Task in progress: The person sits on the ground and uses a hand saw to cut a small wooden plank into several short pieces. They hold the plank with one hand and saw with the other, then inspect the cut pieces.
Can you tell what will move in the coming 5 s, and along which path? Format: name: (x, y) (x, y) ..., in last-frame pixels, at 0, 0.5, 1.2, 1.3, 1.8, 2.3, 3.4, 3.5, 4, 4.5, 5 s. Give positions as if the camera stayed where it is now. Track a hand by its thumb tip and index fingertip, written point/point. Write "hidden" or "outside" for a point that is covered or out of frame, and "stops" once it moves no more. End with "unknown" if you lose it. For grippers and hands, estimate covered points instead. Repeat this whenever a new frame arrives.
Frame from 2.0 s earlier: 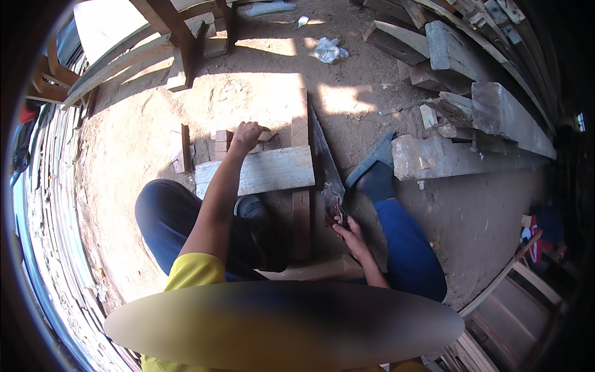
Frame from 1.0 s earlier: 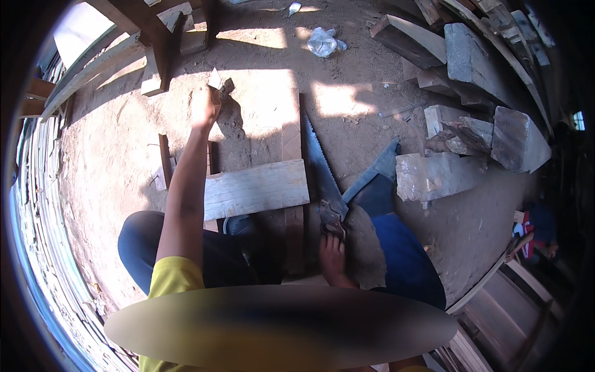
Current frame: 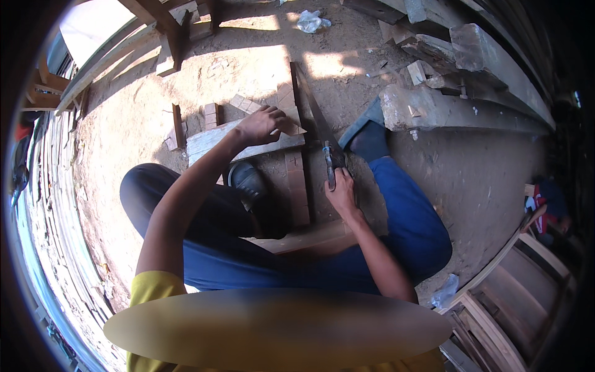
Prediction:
hand saw: (323, 130) (309, 126) (308, 131) (320, 133) (311, 128) (306, 137) (300, 133) (300, 133) (302, 133) (303, 151) (311, 175)
small wooden plank: (267, 114) (265, 117) (255, 112) (265, 113) (246, 112) (258, 106) (253, 122) stops
left hand: (277, 135)/(286, 121) (267, 114)/(255, 94) (267, 108)/(244, 107) (269, 110)/(254, 110) (234, 90)/(237, 93) (244, 82)/(240, 90) (274, 109)/(257, 100) (273, 108)/(260, 103) (271, 107)/(268, 115) stops
right hand: (329, 177)/(333, 176) (315, 170)/(315, 178) (317, 176)/(315, 179) (321, 176)/(320, 178) (317, 174)/(314, 179) (314, 181)/(313, 184) (307, 171)/(308, 177) (308, 172)/(309, 179) (309, 171)/(310, 179) (308, 188)/(312, 195) (319, 214)/(324, 218)

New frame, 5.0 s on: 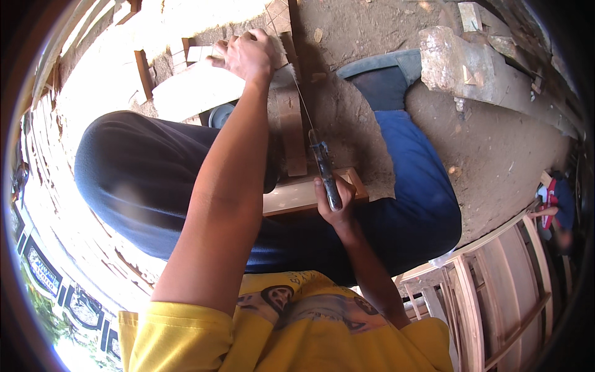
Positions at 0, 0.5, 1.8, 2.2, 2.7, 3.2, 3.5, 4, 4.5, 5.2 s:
hand saw: (310, 126) (318, 111) (332, 132) (344, 148) (340, 131) (340, 142) (341, 143) (348, 148) (336, 124) (347, 144)
small wooden plank: (234, 55) (245, 46) stops
left hand: (257, 32)/(251, 38) (268, 24)/(260, 27) (269, 25)/(261, 37) (271, 28)/(261, 36) (274, 30)/(266, 32) (272, 25)/(262, 30) (275, 29)/(265, 34) stops
right hand: (316, 179)/(321, 183) (321, 169)/(327, 179) (348, 200)/(352, 202) (358, 209)/(361, 210) (358, 202)/(364, 201) (355, 209)/(360, 208) (359, 211)/(360, 202) (360, 212)/(364, 211) (354, 194)/(359, 195) (363, 206)/(364, 205)

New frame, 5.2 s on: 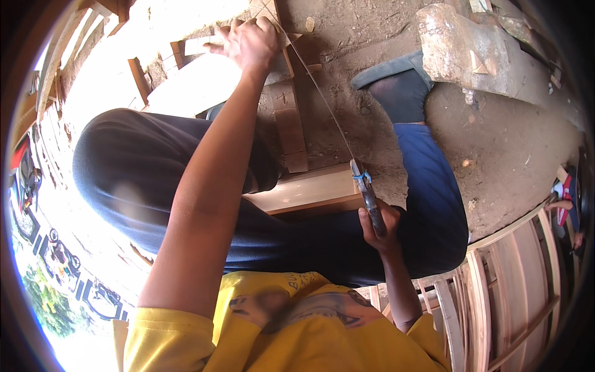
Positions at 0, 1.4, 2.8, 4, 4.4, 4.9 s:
hand saw: (344, 139) (342, 129) (295, 89) (299, 103) (309, 117) (309, 101)
small wooden plank: (235, 43) (235, 40) (219, 42) (225, 40) stops
left hand: (258, 23)/(254, 29) (259, 19)/(254, 24) (251, 19)/(245, 26) (245, 22)/(243, 23) (247, 24)/(245, 30) (248, 18)/(241, 22)
right hand: (360, 207)/(363, 205) (358, 199)/(362, 200) (297, 165)/(311, 175) (310, 174)/(317, 178) (317, 181)/(323, 186) (320, 165)/(326, 174)

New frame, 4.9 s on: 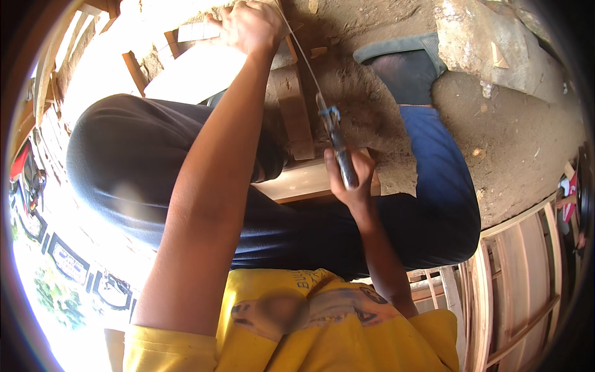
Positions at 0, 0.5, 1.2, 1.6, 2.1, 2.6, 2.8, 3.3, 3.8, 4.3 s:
hand saw: (316, 88) (324, 114) (315, 98) (308, 81) (318, 101) (322, 105) (310, 75) (325, 113) (309, 76) (314, 76)
small wooden plank: (228, 29) (256, 19) (273, 28) (277, 32) (280, 29) (279, 29) (281, 31) (275, 26) (275, 30) (295, 29)
left hand: (248, 2)/(240, 7) (249, 3)/(243, 12) (243, 5)/(237, 17) (245, 6)/(235, 17) (239, 1)/(235, 16) outside/(235, 14) outside/(240, 13) outside/(231, 13) (234, 3)/(232, 17) outside/(235, 13)
right hand: (329, 156)/(334, 164) (340, 178)/(344, 184) (330, 170)/(334, 171) (331, 154)/(335, 155) (339, 170)/(344, 171) (343, 170)/(346, 174) (337, 150)/(342, 158) (345, 174)/(349, 176) (333, 156)/(336, 156) (330, 142)/(337, 149)

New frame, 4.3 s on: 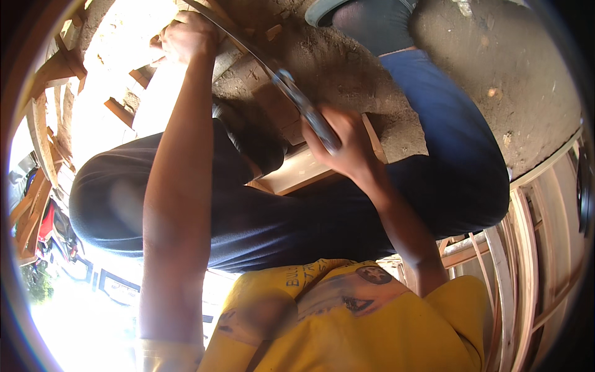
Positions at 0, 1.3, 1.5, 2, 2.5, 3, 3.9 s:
hand saw: (265, 63) (293, 27) (297, 18) (312, 17) (311, 20) (295, 22) (279, 49)
small wooden plank: (178, 46) (203, 62) (210, 43) (210, 43) (210, 43) (172, 36) (192, 53)
left hand: (179, 19)/(182, 32) (249, 20)/(244, 17) (256, 25)/(253, 18) unknown
right hand: (307, 124)/(317, 129) (319, 99)/(331, 107) (323, 96)/(331, 102) (325, 94)/(336, 106) (326, 96)/(334, 104) (319, 96)/(327, 106) (304, 103)/(314, 115)

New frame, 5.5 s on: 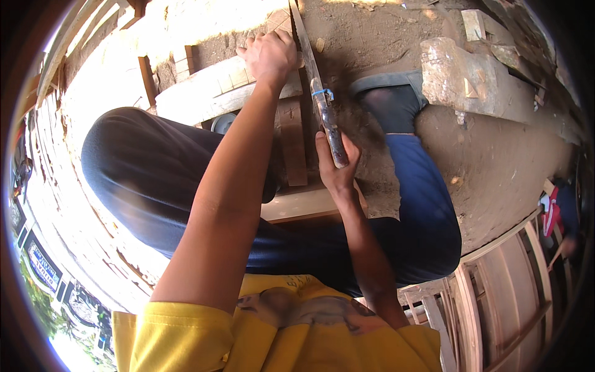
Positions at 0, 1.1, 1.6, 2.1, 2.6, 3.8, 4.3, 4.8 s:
hand saw: (315, 82) (310, 118) (309, 93) (326, 130) (320, 93) (315, 120) (309, 115) (301, 92)
small wooden plank: (253, 72) (248, 63) (257, 60) (258, 63) (259, 64) (263, 61) (251, 59) (251, 58)
left hand: (280, 35)/(274, 45) (274, 33)/(262, 43) (276, 32)/(266, 40) (279, 29)/(273, 40) (280, 30)/(275, 43) (275, 28)/(272, 42) (276, 31)/(262, 40) (274, 33)/(262, 41)
right hand: (319, 134)/(321, 143) (316, 169)/(318, 171) (318, 158)/(321, 169) (328, 178)/(329, 186) (325, 161)/(324, 165) (314, 170)/(317, 175) (311, 176)/(313, 176) (305, 161)/(306, 157)

